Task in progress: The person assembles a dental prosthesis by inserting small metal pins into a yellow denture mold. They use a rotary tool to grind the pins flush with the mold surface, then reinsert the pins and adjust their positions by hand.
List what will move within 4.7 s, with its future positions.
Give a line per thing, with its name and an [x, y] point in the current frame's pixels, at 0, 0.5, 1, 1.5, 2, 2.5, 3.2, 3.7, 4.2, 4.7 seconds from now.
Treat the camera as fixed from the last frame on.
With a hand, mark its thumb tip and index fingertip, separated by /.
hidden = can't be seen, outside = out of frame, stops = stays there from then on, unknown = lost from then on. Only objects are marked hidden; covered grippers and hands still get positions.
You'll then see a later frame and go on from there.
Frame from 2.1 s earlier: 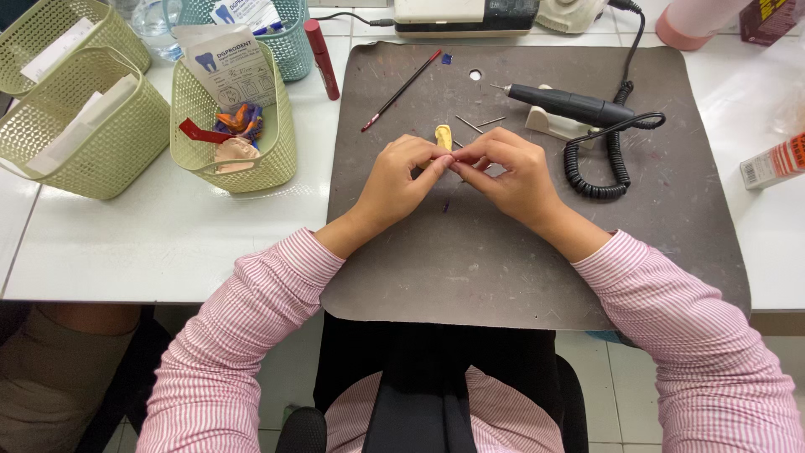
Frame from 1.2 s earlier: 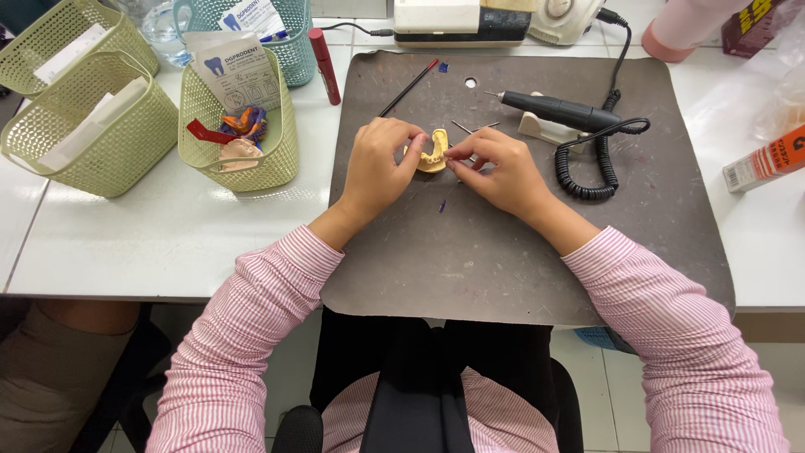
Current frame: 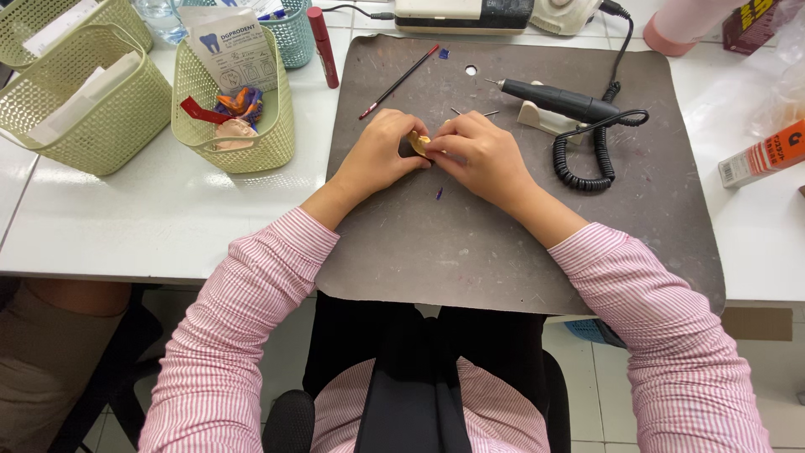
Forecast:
yellow dental mold: [420, 143] [417, 143] [431, 131] [438, 130] [440, 135] [441, 139] [439, 142] [433, 133] [434, 149] [434, 149]
tiny pink denture piece with wire clasp: [425, 148] [438, 135] [450, 123] [481, 108] [447, 132] [448, 135] [446, 138] hidden hidden hidden
left hand: [426, 163]/[420, 136] [424, 160]/[422, 137] [431, 151]/[428, 122] [442, 156]/[436, 126] [444, 161]/[439, 131] [446, 163]/[442, 132] [444, 163]/[440, 134] [433, 157]/[427, 135] [349, 129]/[345, 119] [133, 257]/[64, 290]
right hand: [433, 157]/[431, 147] [438, 158]/[428, 147] [462, 125]/[463, 113] [489, 112]/[485, 97] [461, 143]/[457, 132] [462, 144]/[458, 134] [458, 148]/[454, 139] [456, 148]/[452, 134] [717, 111]/[727, 98] [800, 262]/[785, 249]

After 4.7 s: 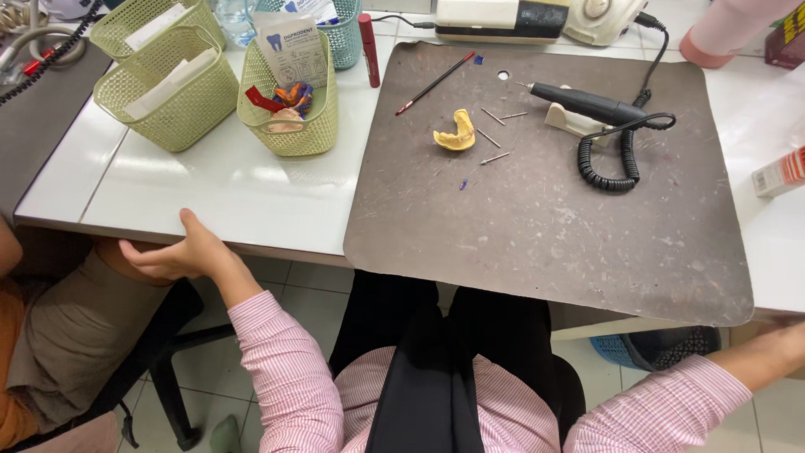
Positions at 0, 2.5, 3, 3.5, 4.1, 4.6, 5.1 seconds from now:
right hand: outside [663, 249]/[691, 244] [678, 281]/[697, 279] [560, 244]/[574, 231] [561, 234]/[571, 228] [530, 289]/[542, 295] [397, 244]/[398, 236]

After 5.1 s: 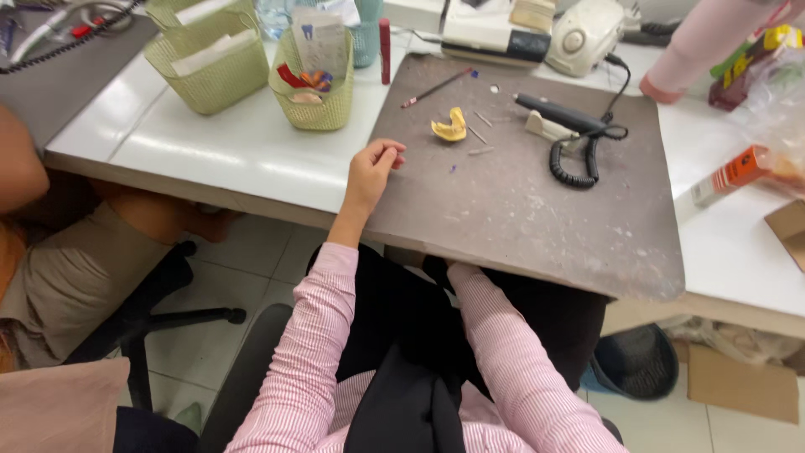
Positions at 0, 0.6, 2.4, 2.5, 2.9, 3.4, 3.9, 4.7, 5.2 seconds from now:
left hand: [392, 152]/[402, 151] [388, 154]/[399, 156] [334, 139]/[336, 121] [366, 144]/[375, 130] [450, 123]/[453, 100] [450, 118]/[454, 94] [449, 121]/[451, 99] [445, 118]/[446, 108] [441, 115]/[441, 108]
right hand: [406, 219]/[407, 215] [385, 278]/[409, 287] unknown

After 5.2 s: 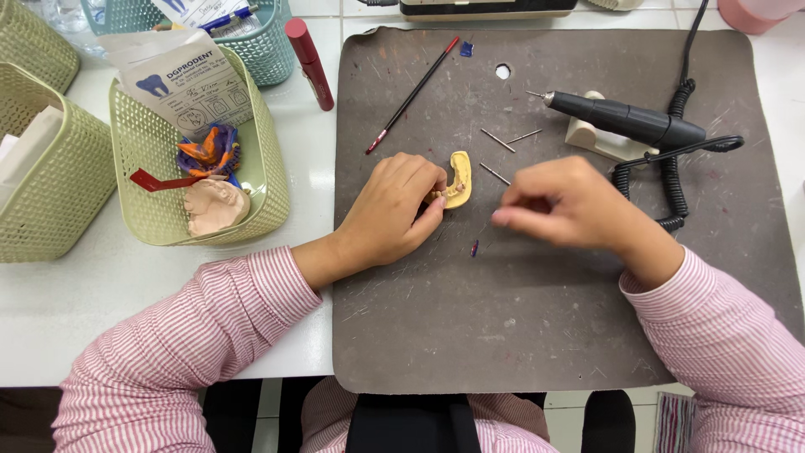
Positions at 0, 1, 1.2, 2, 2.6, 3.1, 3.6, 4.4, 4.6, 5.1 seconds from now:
yellow dental mold: [455, 185] [458, 207] [450, 204] [444, 204] [442, 204] [445, 209] stops
small strip of purple articulating paper: [474, 248] [487, 160] [479, 171] [463, 185] [461, 184] [460, 185] [447, 183] stops
left hand: [439, 203]/[438, 190] [442, 224]/[449, 184] [443, 219]/[438, 172] [444, 195]/[436, 184] [447, 195]/[441, 182] [444, 195]/[430, 193] stops
right hand: [502, 212]/[503, 209] [497, 171]/[492, 153] [489, 180]/[485, 165] [472, 189]/[475, 182] [471, 188]/[474, 183] [469, 191]/[471, 186] [456, 188]/[456, 184] [452, 190]/[453, 185] stops

